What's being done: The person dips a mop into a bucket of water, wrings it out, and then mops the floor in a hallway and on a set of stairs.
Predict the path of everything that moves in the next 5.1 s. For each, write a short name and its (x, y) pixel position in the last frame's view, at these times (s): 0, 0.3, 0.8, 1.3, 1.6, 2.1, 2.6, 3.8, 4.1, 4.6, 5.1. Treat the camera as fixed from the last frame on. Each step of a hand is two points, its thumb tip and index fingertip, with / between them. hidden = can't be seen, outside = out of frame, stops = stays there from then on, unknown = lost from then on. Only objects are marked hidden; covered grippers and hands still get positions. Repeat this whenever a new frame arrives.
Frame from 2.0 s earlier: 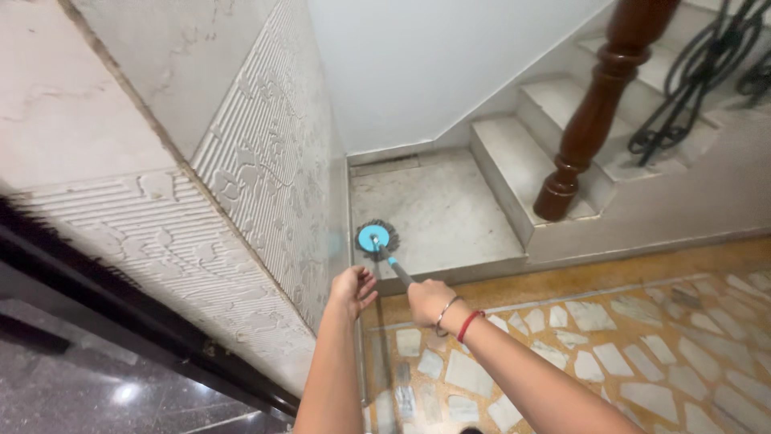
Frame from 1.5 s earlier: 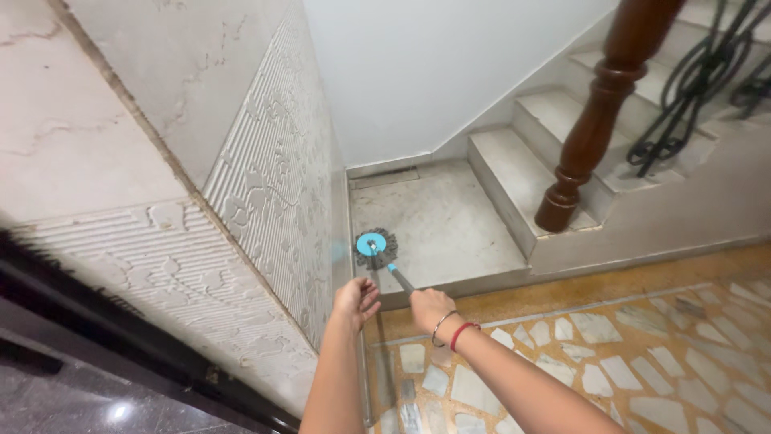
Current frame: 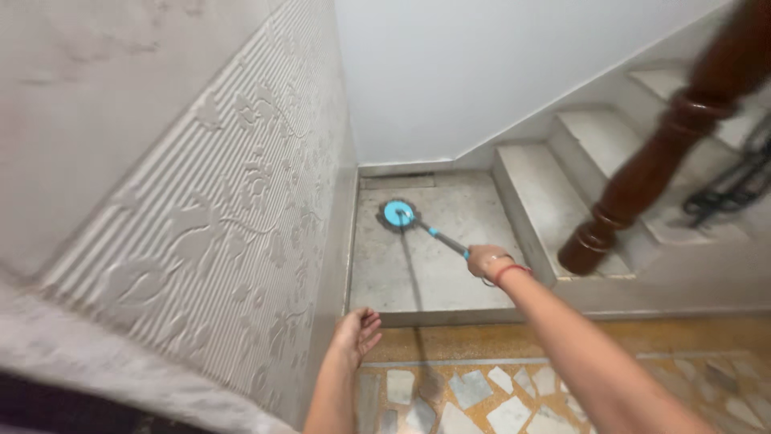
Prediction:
blue spin mop with metal handle: (432, 231) (484, 316) (508, 386) (476, 241) (468, 207) (487, 216) (553, 295) (518, 201) (527, 208) (536, 279) (597, 411)
left hand: (366, 311)/(373, 313) (382, 328)/(387, 332) (406, 328)/(411, 331) (413, 297)/(418, 300) (397, 307)/(404, 309) (396, 305)/(403, 309) (452, 280)/(454, 283) (435, 274)/(439, 277) (439, 280)/(442, 282) (429, 308)/(433, 310) (437, 324)/(441, 329)
right hand: (471, 254)/(472, 257) (566, 382)/(552, 359) outside (521, 290)/(509, 282) (492, 240)/(491, 242) (521, 248)/(519, 248) (621, 344)/(615, 339) (525, 218)/(522, 220) (543, 240)/(542, 241) (578, 337)/(576, 335) outside

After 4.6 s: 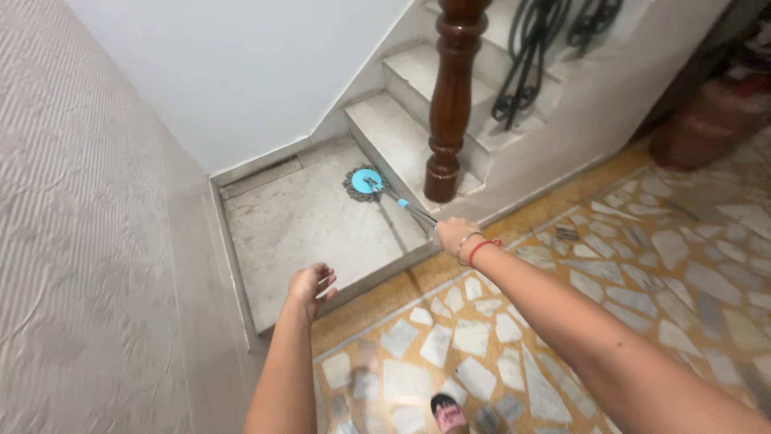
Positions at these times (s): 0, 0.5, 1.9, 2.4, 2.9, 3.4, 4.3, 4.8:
blue spin mop with metal handle: (402, 203) (463, 280) outside outside outside (542, 254) (540, 266) outside
left hand: (322, 267)/(327, 267) (331, 278)/(337, 280) (620, 297)/(620, 303) (613, 282)/(612, 288) (555, 240)/(555, 245) (449, 199)/(451, 203) (480, 210)/(483, 212) (693, 308)/(692, 313)
right hand: (447, 234)/(446, 234) (572, 309)/(548, 284) outside outside outside (541, 158)/(541, 176) (672, 190)/(670, 210) outside

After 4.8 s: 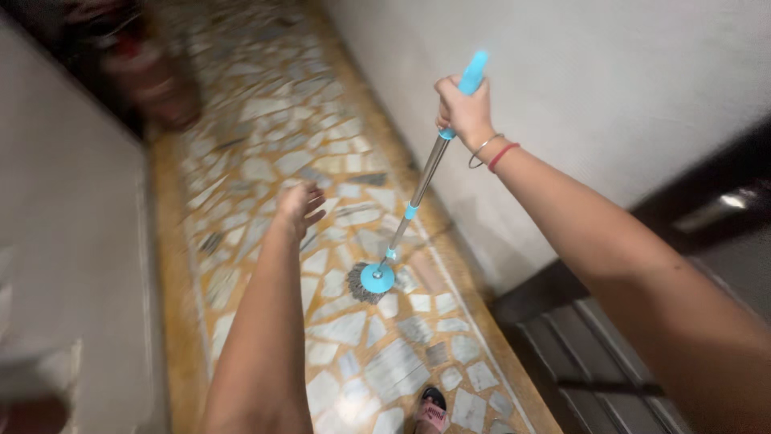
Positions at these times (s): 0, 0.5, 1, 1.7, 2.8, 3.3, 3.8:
blue spin mop with metal handle: (411, 211) (522, 210) (542, 198) (554, 194) (539, 193) (551, 190) (603, 189)
dark wooden door with mesh panels: (657, 319) (657, 319) (657, 319) outside (699, 228) (643, 149) (643, 149)
left hand: (314, 184)/(318, 186) (585, 121)/(572, 115) (652, 130)/(622, 111) (671, 131)/(661, 146) (582, 182)/(577, 177) (631, 177)/(612, 181) (700, 162)/(672, 170)
right hand: (438, 81)/(453, 98) (590, 95)/(591, 119) (610, 98)/(617, 124) (664, 151)/(705, 152) (600, 191)/(621, 187) (572, 242)/(580, 237) (578, 198)/(611, 209)

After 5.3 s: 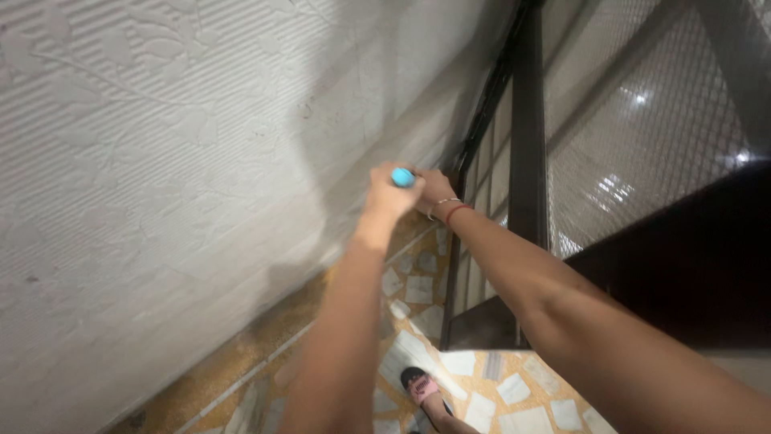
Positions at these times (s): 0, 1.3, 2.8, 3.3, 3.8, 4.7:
blue spin mop with metal handle: (402, 184) (380, 234) (324, 361) (307, 404) (316, 382) (305, 325)
dark wooden door with mesh panels: (590, 205) (590, 205) (590, 205) (590, 205) (558, 206) (456, 88)
left hand: (419, 178)/(415, 171) (414, 151)/(408, 161) (274, 271)/(279, 288) (260, 271)/(267, 294) (279, 258)/(281, 283) (258, 230)/(265, 253)
right hand: (404, 189)/(405, 177) (371, 199)/(373, 193) (260, 332)/(258, 301) (301, 314)/(279, 295) (411, 175)/(498, 116) (315, 181)/(303, 114)

